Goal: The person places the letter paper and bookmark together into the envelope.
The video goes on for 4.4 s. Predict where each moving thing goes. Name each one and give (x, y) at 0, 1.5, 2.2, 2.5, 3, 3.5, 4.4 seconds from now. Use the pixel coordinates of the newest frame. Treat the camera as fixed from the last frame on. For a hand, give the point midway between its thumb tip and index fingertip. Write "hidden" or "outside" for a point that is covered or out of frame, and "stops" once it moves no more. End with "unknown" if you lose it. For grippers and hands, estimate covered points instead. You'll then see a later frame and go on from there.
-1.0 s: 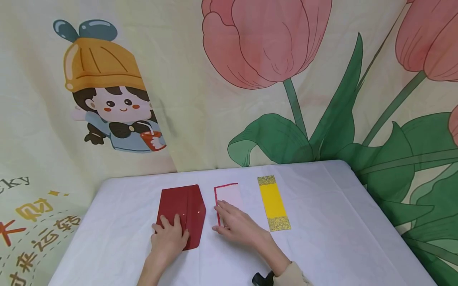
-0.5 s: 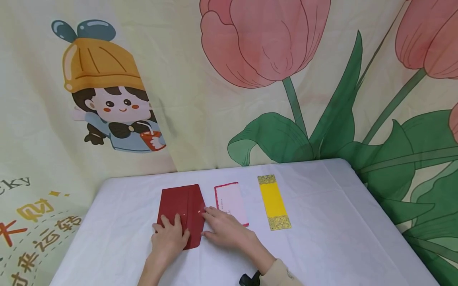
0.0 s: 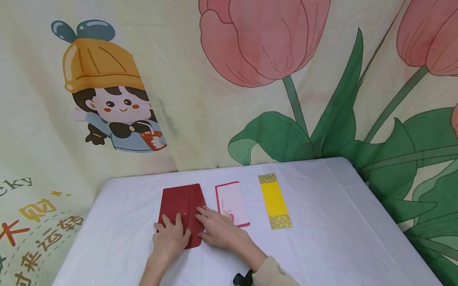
left hand: (173, 223) (181, 232) stops
right hand: (187, 222) (185, 225) (198, 214) (209, 210) (217, 205) (220, 206) (225, 199)

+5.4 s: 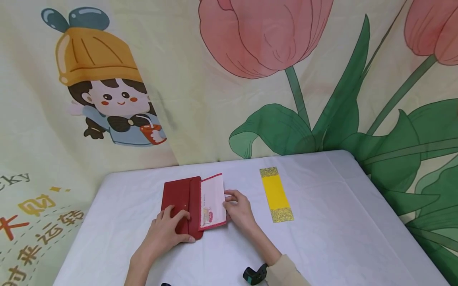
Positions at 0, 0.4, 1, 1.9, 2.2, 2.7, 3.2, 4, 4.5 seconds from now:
white letter paper with red border: (213, 202) (205, 204) (200, 205) (195, 206) (194, 206) (192, 207) stops
right hand: (212, 196) (204, 198) (199, 199) (191, 203) (190, 203) (186, 204) (182, 205) stops

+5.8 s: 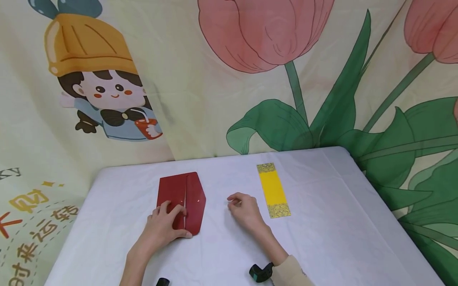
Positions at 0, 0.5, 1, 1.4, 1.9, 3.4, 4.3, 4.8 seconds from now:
yellow bookmark with patterned ends: (273, 189) (273, 189) (273, 189) (270, 187) (271, 187) (275, 190) (263, 191) (254, 192)
right hand: (217, 201) (237, 195) (252, 189) (263, 186) (263, 188) (273, 188) (259, 186) (250, 188)

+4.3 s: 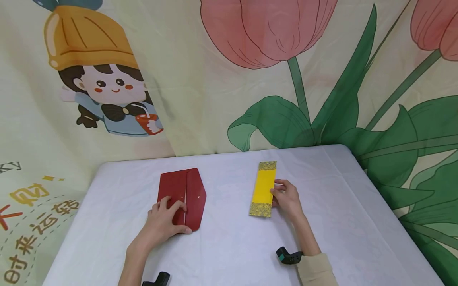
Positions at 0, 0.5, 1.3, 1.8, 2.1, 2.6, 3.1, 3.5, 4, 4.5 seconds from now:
yellow bookmark with patterned ends: (263, 188) (254, 190) (240, 193) (230, 193) (225, 193) (217, 194) (210, 194) (206, 193) (200, 194) (197, 197)
right hand: (260, 184) (251, 185) (237, 186) (227, 187) (221, 187) (214, 188) (207, 187) (203, 187) (198, 189) (195, 192)

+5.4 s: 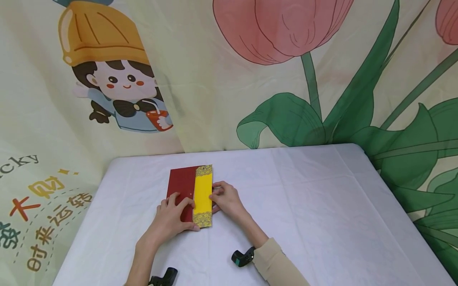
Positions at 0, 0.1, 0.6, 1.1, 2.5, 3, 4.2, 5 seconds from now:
yellow bookmark with patterned ends: (203, 195) (202, 196) (201, 196) (201, 197) (198, 196) (196, 197) (193, 197) hidden
right hand: (199, 190) (198, 190) (197, 191) (197, 193) (190, 194) (188, 194) (184, 194) (184, 198)

